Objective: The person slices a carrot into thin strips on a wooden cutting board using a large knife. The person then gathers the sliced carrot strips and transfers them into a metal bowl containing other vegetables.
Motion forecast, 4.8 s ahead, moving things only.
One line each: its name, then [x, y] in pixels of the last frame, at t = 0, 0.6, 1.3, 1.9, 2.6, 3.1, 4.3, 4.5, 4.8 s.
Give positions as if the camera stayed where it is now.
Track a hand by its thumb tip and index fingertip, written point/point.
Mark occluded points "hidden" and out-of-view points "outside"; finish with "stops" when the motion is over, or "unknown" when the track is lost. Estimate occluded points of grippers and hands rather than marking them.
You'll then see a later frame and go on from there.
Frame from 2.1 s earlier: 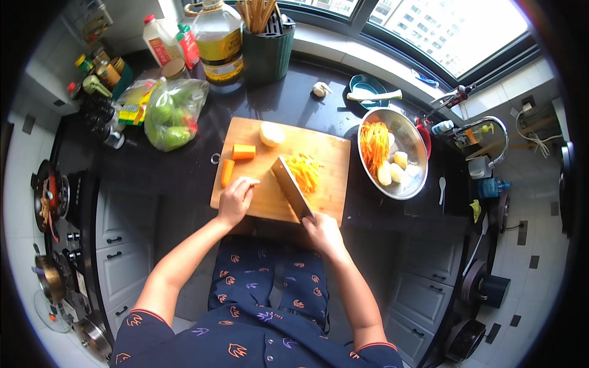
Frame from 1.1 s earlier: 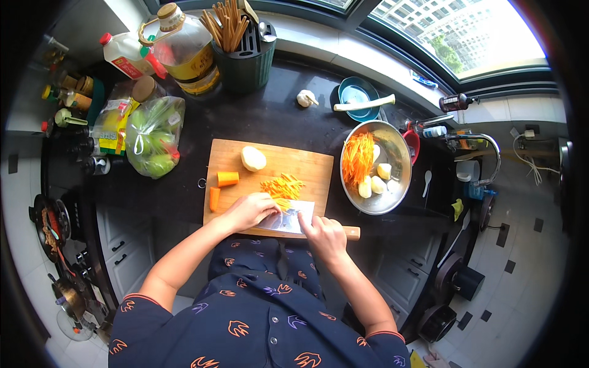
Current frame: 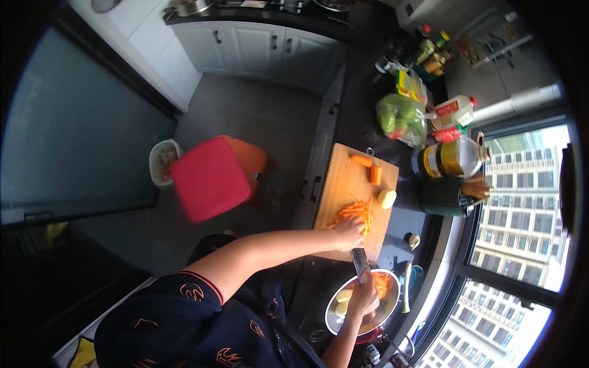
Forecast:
steel cleaver with wooden handle: [360, 262] [295, 216] [223, 179] [230, 201] [277, 259] [334, 257] [343, 233] [341, 231] [357, 253]
left hand: [360, 247]/[357, 241] [255, 189]/[255, 187] [184, 156]/[183, 151] [184, 170]/[185, 165] [242, 252]/[243, 250] [325, 251]/[327, 249] [356, 224]/[358, 225] [368, 203]/[366, 202] [350, 204]/[345, 200]
right hand: [359, 280]/[366, 275] [290, 231]/[300, 221] [217, 187]/[227, 177] [222, 210]/[235, 202] [268, 300]/[274, 286] [331, 290]/[340, 279] [334, 258]/[350, 245] [332, 264]/[344, 254] [336, 266]/[343, 269]

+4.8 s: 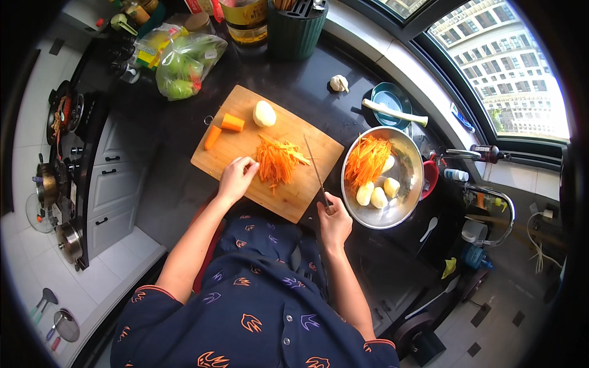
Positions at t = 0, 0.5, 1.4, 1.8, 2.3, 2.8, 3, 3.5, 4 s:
steel cleaver with wooden handle: [317, 172] [325, 168] [306, 152] [308, 163] [313, 175] [311, 172] [294, 171] [308, 169] [397, 194]
large bunch of carrot strips: [278, 161] [278, 161] [278, 161] [278, 161] [278, 161] [283, 159] [282, 158] [304, 155] [400, 177]
left hand: [256, 165]/[251, 167] [262, 160]/[255, 162] [260, 163]/[261, 153] [257, 162]/[251, 142] [265, 171]/[250, 140] [281, 179]/[272, 135] [282, 178]/[276, 137] [302, 177]/[301, 136] [386, 195]/[415, 156]
right hand: [319, 204]/[327, 196] [322, 198]/[324, 196] [321, 185]/[322, 175] [319, 200]/[323, 189] [314, 206]/[316, 203] [312, 196]/[310, 200] [294, 194]/[292, 200] [303, 193]/[301, 197] [378, 212]/[374, 214]

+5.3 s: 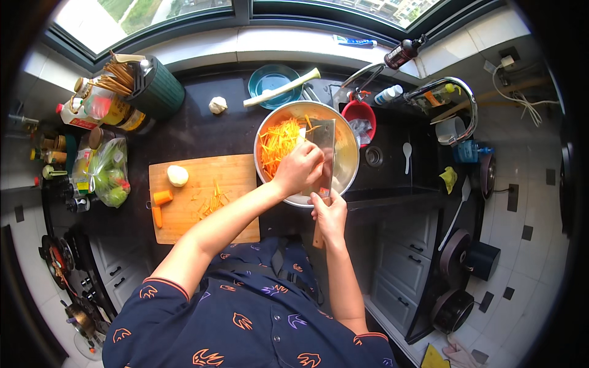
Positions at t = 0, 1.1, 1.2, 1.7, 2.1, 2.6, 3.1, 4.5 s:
steel cleaver with wooden handle: [323, 160] [325, 164] [322, 168] [321, 170] [318, 173] [319, 177] [323, 180] [256, 191]
large bunch of carrot strips: [284, 143] [280, 140] [274, 142] [274, 144] [286, 148] [285, 147] [283, 145] [277, 153]
left hand: [319, 165]/[318, 158] [298, 159]/[307, 149] [310, 145]/[316, 137] [306, 149]/[308, 141] [292, 154]/[293, 142] [293, 152]/[296, 148] [296, 171]/[300, 159] [205, 211]/[192, 199]
right hand: [313, 193]/[314, 193] [318, 198]/[319, 198] [317, 202]/[317, 201] [317, 205]/[318, 203] [315, 208]/[317, 206] [316, 212]/[317, 211] [320, 215]/[320, 214] [275, 221]/[276, 212]

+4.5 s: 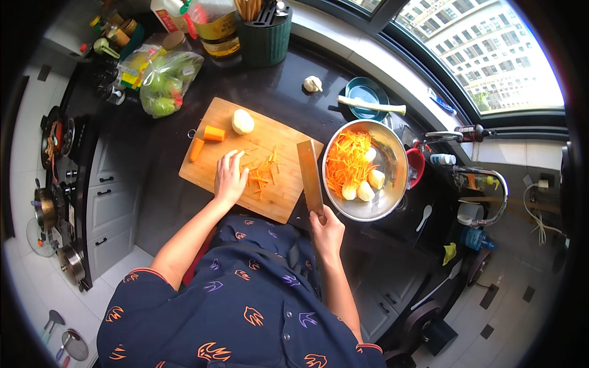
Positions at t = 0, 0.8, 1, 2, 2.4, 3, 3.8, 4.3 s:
steel cleaver with wooden handle: [310, 178] [267, 179] [266, 163] [285, 179] [269, 182] [382, 178] [383, 190] [388, 191]
small bunch of carrot strips: [262, 171] [249, 186] [253, 181] [256, 177] [258, 175] [378, 162] hidden hidden
left hand: [247, 170]/[241, 152] [234, 187]/[234, 175] [227, 183]/[224, 171] [256, 178]/[237, 163] [266, 168]/[243, 153] [386, 163]/[385, 143] [392, 170]/[394, 167] [387, 187]/[390, 183]
right hand: [314, 213]/[317, 205] [296, 200]/[290, 189] [292, 187]/[286, 176] [290, 206]/[290, 207] [270, 208]/[271, 210] [355, 204]/[353, 204] [363, 213]/[363, 210] [364, 213]/[363, 212]

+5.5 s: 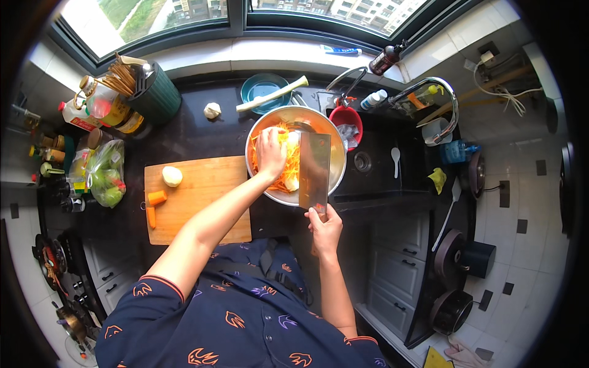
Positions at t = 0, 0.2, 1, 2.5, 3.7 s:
steel cleaver with wooden handle: [315, 172] [312, 174] [306, 182] [281, 169] [227, 210]
thick carrot chunk: [156, 197] [156, 197] [156, 197] [156, 197] [200, 217]
left hand: [285, 138]/[282, 131] [276, 125]/[283, 126] [270, 109]/[289, 111] [184, 198]/[175, 186] [197, 229]/[195, 208]
right hand: [311, 208]/[310, 205] [310, 211]/[309, 208] [311, 216]/[309, 216] [290, 205]/[290, 202] [240, 238]/[242, 231]

